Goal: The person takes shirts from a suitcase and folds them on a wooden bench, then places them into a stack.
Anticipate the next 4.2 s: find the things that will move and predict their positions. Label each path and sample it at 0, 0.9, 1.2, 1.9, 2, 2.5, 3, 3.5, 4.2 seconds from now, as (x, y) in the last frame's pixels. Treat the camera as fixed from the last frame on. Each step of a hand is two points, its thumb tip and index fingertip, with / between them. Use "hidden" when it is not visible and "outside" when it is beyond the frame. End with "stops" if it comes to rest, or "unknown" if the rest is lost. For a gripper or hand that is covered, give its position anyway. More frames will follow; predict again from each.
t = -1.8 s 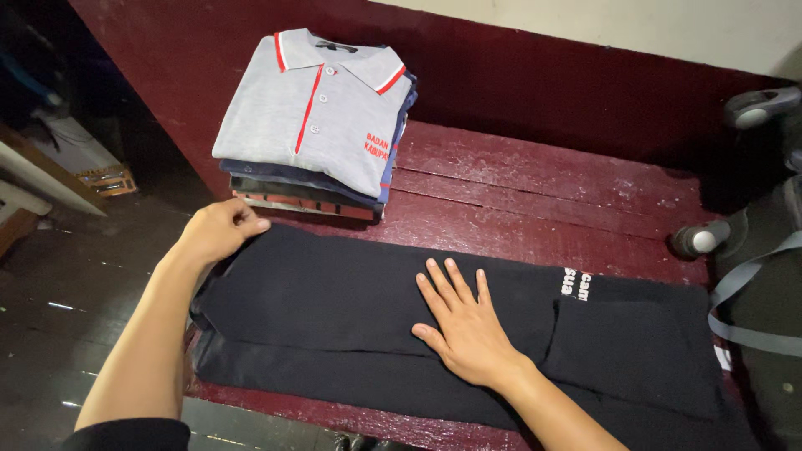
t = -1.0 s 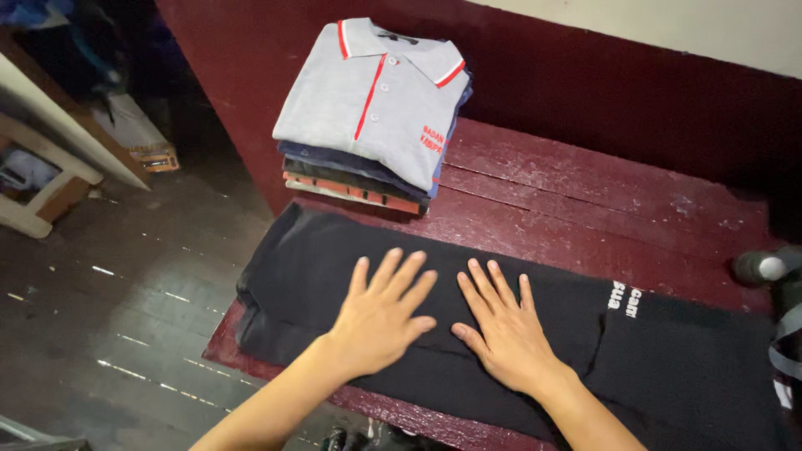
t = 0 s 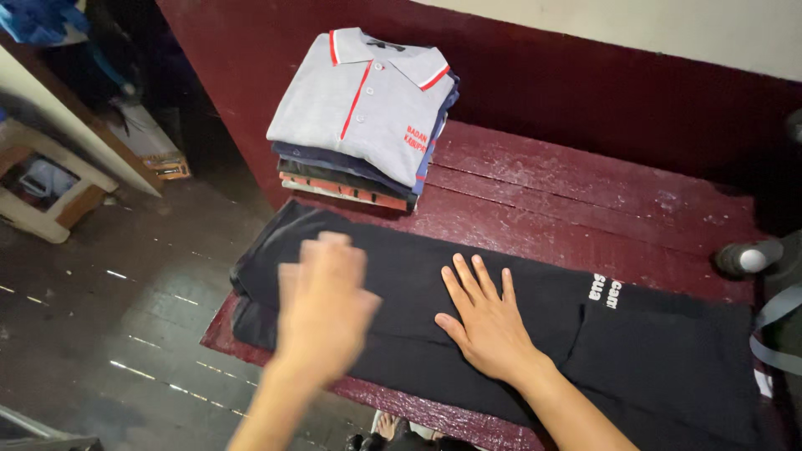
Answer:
black t-shirt: (489, 333) (475, 315) (458, 313) (472, 335) (472, 335) (472, 335) (472, 335) (472, 335) (537, 356)
left hand: (373, 306)/(357, 270) (234, 306)/(226, 305) (210, 294)/(205, 294) (397, 270)/(377, 233) (435, 291)/(425, 247) (431, 291)/(420, 250) (425, 287)/(403, 245) (303, 257)/(265, 227) (410, 288)/(396, 266)
right hand: (440, 318)/(447, 270) (330, 359)/(316, 304) (304, 369)/(285, 316) (399, 339)/(398, 288) (424, 330)/(437, 277) (429, 335)/(444, 283) (490, 360)/(494, 295) (529, 327)/(565, 286) (514, 309)/(478, 295)

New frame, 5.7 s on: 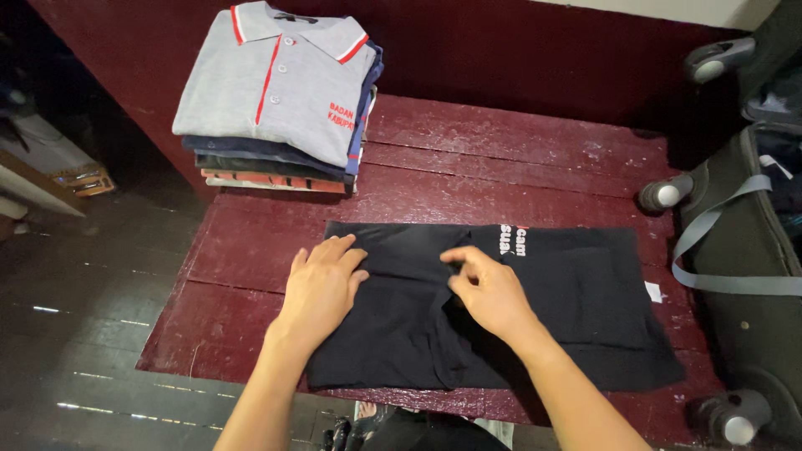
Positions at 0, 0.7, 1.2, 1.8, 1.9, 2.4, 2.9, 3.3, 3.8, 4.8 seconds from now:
black t-shirt: (482, 308) (478, 309) (479, 310) (490, 308) (491, 307) (486, 302) (476, 308) (476, 308) (476, 308) (466, 273)
left hand: (363, 272)/(360, 247) (369, 312)/(372, 276) (392, 288)/(398, 264) (450, 226)/(446, 221) (452, 232)/(449, 224) (445, 229)/(448, 206) (363, 271)/(342, 227) (394, 347)/(393, 301) (397, 377)/(396, 356) (491, 253)/(474, 198)
right hand: (452, 275)/(452, 250) (426, 313)/(436, 268) (448, 344)/(466, 334) (456, 360)/(467, 314) (452, 366)/(463, 307) (453, 336)/(453, 316) (432, 296)/(442, 252) (445, 349)/(448, 308) (456, 378)/(455, 363) (532, 244)/(473, 249)

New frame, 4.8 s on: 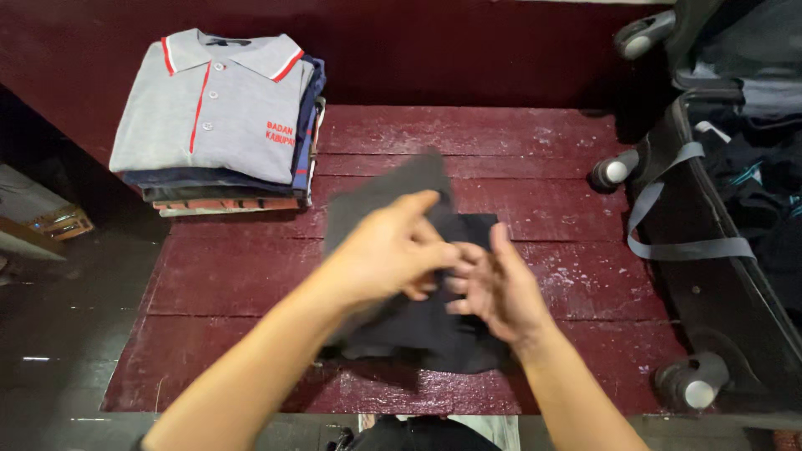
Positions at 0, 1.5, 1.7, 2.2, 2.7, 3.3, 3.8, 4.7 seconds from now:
black t-shirt: (414, 276) (460, 224) (442, 267) (444, 269) (423, 246) (425, 257) stops
left hand: (437, 253)/(420, 201) (461, 309)/(471, 279) (441, 350)/(451, 324) (432, 231)/(411, 195) (456, 208)/(456, 177) (430, 200)/(413, 165) (426, 232)/(407, 192) (389, 216)/(359, 178)
right hand: (483, 238)/(431, 251) (531, 202)/(480, 203) (526, 193)/(480, 209) (493, 210)/(485, 222) (499, 249)/(505, 263) (456, 209)/(465, 182) (427, 227)/(441, 190) (429, 224)/(443, 189)

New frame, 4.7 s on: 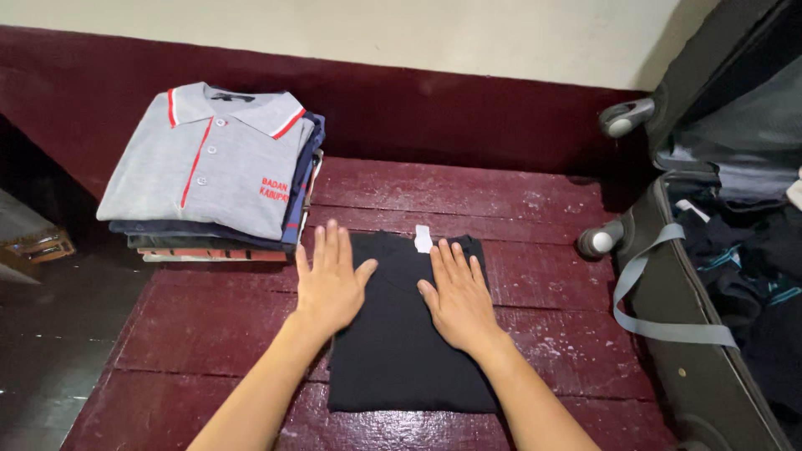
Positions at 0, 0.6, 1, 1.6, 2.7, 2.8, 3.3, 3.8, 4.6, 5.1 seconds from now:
left hand: (381, 275)/(352, 233) (392, 286)/(373, 242) (478, 308)/(486, 282) (463, 298)/(459, 257) (401, 334)/(383, 288) (421, 353)/(416, 301) (414, 284)/(403, 243) (396, 279)/(384, 240) (406, 292)/(400, 252) (407, 290)/(398, 249)
right hand: (423, 285)/(438, 248) (420, 335)/(437, 285) (419, 363)/(436, 318) (430, 356)/(438, 313) (429, 340)/(451, 290) (419, 350)/(432, 298) (406, 289)/(425, 243) (427, 287)/(441, 249) (420, 297)/(437, 251) (416, 301)/(433, 257)

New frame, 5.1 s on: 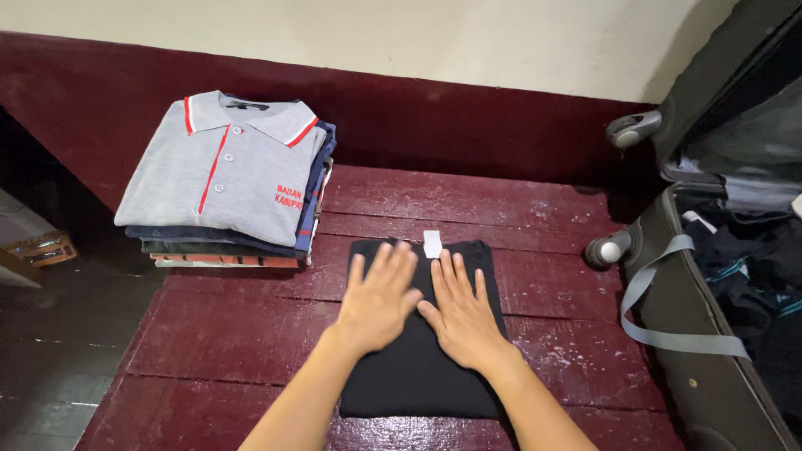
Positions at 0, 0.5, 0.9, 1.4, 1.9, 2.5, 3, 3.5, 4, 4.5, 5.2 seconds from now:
black t-shirt: (421, 326) (421, 326) (421, 326) (421, 326) (421, 326) (415, 287) (418, 297) stops
left hand: (414, 293)/(406, 253) (418, 286)/(413, 247) (459, 312)/(468, 278) (436, 286)/(435, 248) (403, 267)/(391, 227) (429, 294)/(415, 257) (419, 310)/(401, 265) (442, 323)/(435, 282) (419, 325)/(411, 280) (401, 266)/(386, 228) (439, 332)/(425, 286)
right hand: (422, 304)/(439, 261) (433, 364)/(452, 312) (446, 397)/(452, 347) (450, 387)/(450, 336) (438, 312)/(455, 272) (428, 284)/(440, 244) (512, 326)/(519, 321) (501, 363)/(502, 327) (436, 324)/(452, 284) (431, 293)/(445, 255) (432, 298)/(445, 256)

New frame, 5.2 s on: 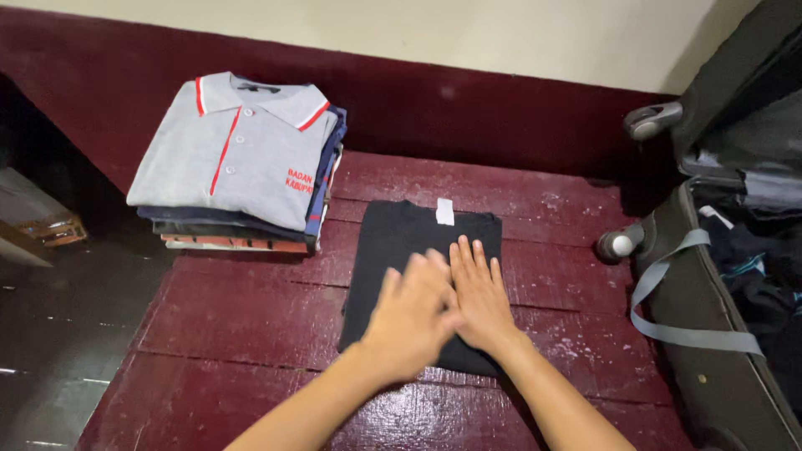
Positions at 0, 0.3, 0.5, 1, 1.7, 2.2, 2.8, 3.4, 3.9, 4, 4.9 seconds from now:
left hand: (449, 324)/(437, 278) (403, 285)/(386, 245) (439, 276)/(424, 234) (492, 265)/(490, 232) (418, 235)/(408, 198) (441, 260)/(434, 217) (510, 306)/(513, 263) (453, 268)/(451, 225) (461, 297)/(461, 256) (447, 278)/(445, 232) (458, 313)/(454, 269)
right hand: (443, 289)/(457, 248) (442, 289)/(461, 249) (439, 297)/(459, 256) (437, 305)/(449, 267) (435, 309)/(456, 266) (447, 362)/(475, 312) (437, 400)/(470, 344) (460, 294)/(481, 261) (453, 299)/(476, 259) (452, 298)/(477, 260) (453, 305)/(475, 264)

